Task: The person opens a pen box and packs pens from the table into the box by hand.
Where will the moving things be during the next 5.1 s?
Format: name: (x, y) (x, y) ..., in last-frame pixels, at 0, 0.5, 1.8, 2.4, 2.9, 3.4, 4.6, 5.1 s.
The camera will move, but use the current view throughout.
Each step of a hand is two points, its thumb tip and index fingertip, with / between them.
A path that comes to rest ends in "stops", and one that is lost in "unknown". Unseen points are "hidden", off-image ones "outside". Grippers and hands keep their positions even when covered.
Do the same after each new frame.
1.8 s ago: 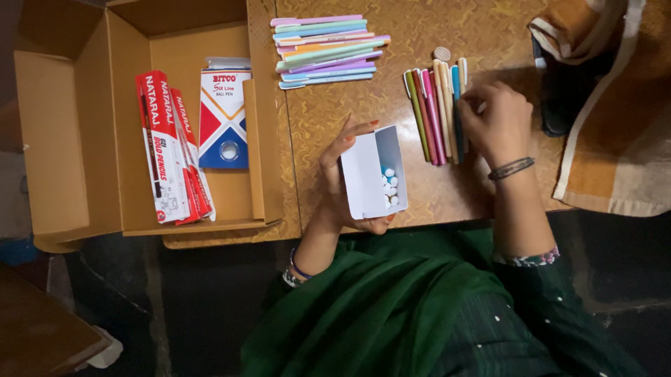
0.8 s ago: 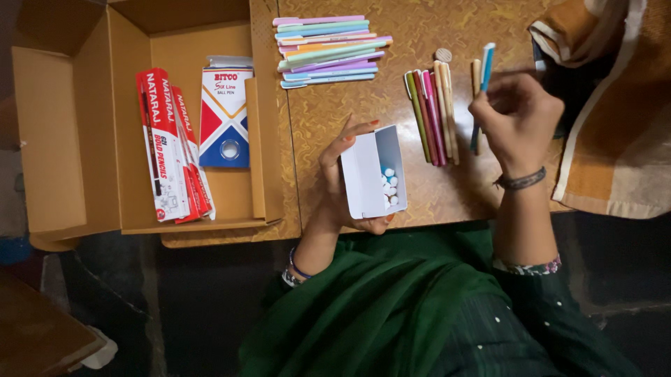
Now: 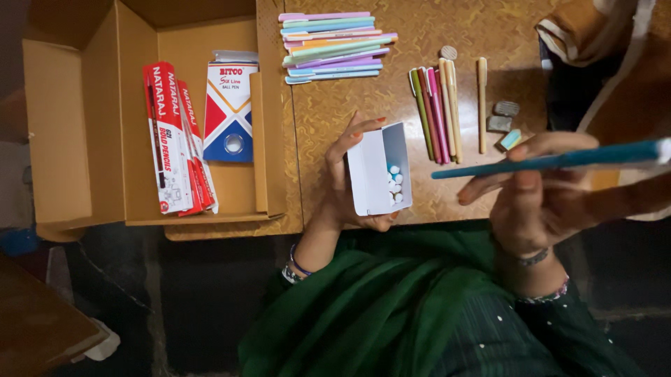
teal pen: (550, 161) (445, 157) hidden hidden hidden hidden hidden hidden
beige pen: (455, 110) (455, 110) (455, 110) (455, 110) (463, 113) (499, 132) (412, 188) (356, 164)
left hand: (400, 217)/(361, 135) (406, 209)/(361, 134) (398, 223)/(356, 139) (400, 211)/(356, 136) (396, 218)/(356, 136) (397, 217)/(356, 136) (398, 207)/(355, 135) (391, 207)/(345, 129)
right hand: (526, 176)/outside (440, 168)/(467, 139) (406, 170)/(400, 154) (452, 91)/(462, 77) (462, 89)/(469, 73) (523, 106)/(588, 61) (448, 166)/(493, 164) (388, 159)/(393, 145)

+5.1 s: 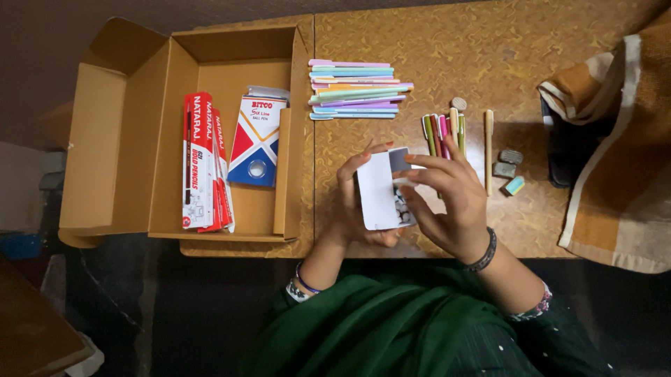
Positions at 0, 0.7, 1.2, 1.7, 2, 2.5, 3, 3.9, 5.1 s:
white open pen box: (386, 190) (375, 185) (376, 183) (374, 178) (372, 175) stops
beige pen: (489, 152) (489, 152) (491, 148) (506, 138) (521, 116) (436, 146) (388, 158) hidden hidden
beige pen: (455, 128) (455, 128) (455, 128) (455, 128) (455, 128) (455, 128) (455, 128) (455, 128) (463, 149)
left hand: (404, 233)/(367, 158) (389, 244)/(352, 154) (398, 222)/(351, 154) (394, 216)/(349, 147) (393, 213)/(350, 147) (389, 210)/(343, 145) (386, 216)/(342, 147) (386, 220)/(342, 146) (389, 214)/(347, 148)
right hand: (405, 187)/(412, 174) (396, 213)/(388, 183) (492, 123)/(500, 108) (502, 117)/(519, 97) (533, 110)/(570, 82) (445, 149)/(496, 126) (393, 162)/(403, 138) (430, 150)/(426, 145) (456, 141)/(471, 136)

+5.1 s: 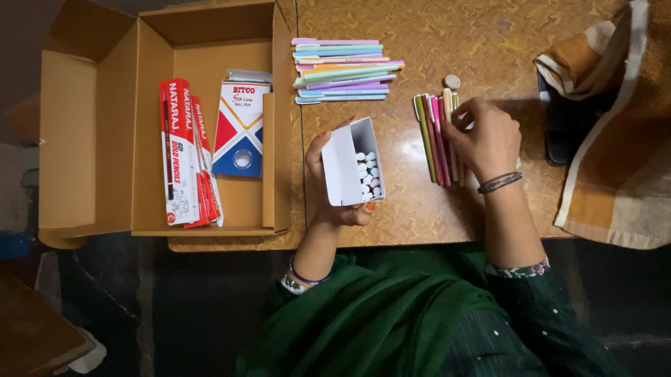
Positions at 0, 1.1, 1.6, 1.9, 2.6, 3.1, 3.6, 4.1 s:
beige pen: hidden (455, 117) (471, 128) (457, 158) (362, 150) hidden hidden hidden
beige pen: (451, 133) (468, 142) (468, 142) (468, 142) (468, 142) (468, 142) (468, 142) (475, 143)
right hand: (445, 123)/(460, 118) (455, 114)/(463, 111) (459, 133)/(517, 91) (464, 164)/(541, 159) (365, 148)/(373, 140) (370, 153)/(365, 149) (475, 92)/(480, 91) (467, 120)/(485, 107)

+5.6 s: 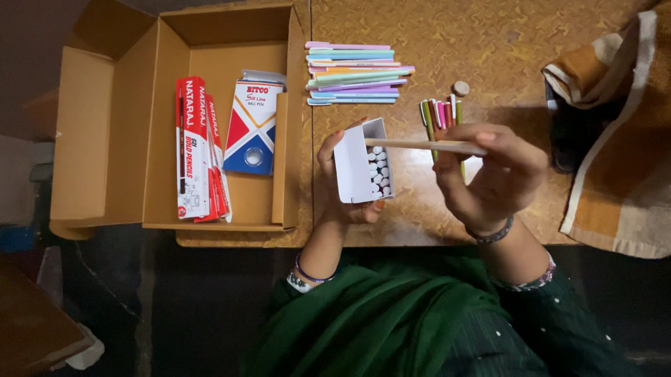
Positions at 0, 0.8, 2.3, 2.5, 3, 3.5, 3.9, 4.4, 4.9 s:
beige pen: (430, 146) (375, 146) hidden hidden hidden hidden hidden hidden hidden
olive green pen: (460, 120) (460, 120) (460, 120) (460, 120) (460, 120) (468, 106) (485, 110) (481, 116) (481, 116)
right hand: (444, 151)/(491, 138) (373, 156)/(381, 137) (419, 140)/(407, 128) (469, 111)/(465, 99) (445, 129)/(453, 125) (438, 131)/(447, 122) (437, 130)/(447, 125) (440, 129)/(449, 125) (442, 123)/(449, 125)

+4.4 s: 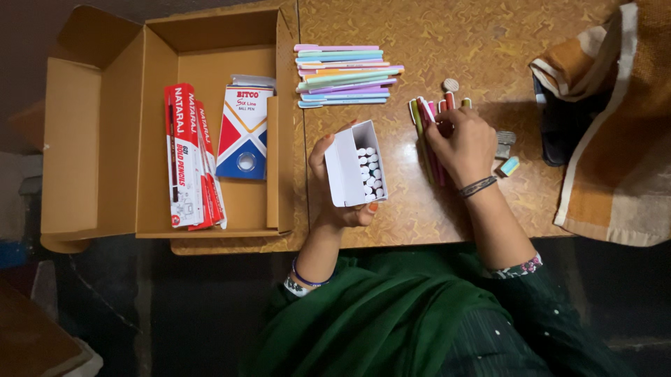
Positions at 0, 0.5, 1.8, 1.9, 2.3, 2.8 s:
pink pen: (429, 114) (424, 120) (442, 149) (431, 143) (374, 141) (354, 144)
right hand: (431, 125)/(440, 121) (433, 119)/(440, 120) (460, 140)/(525, 121) (445, 141)/(506, 127) (392, 138)/(401, 122) (368, 151)/(362, 136)

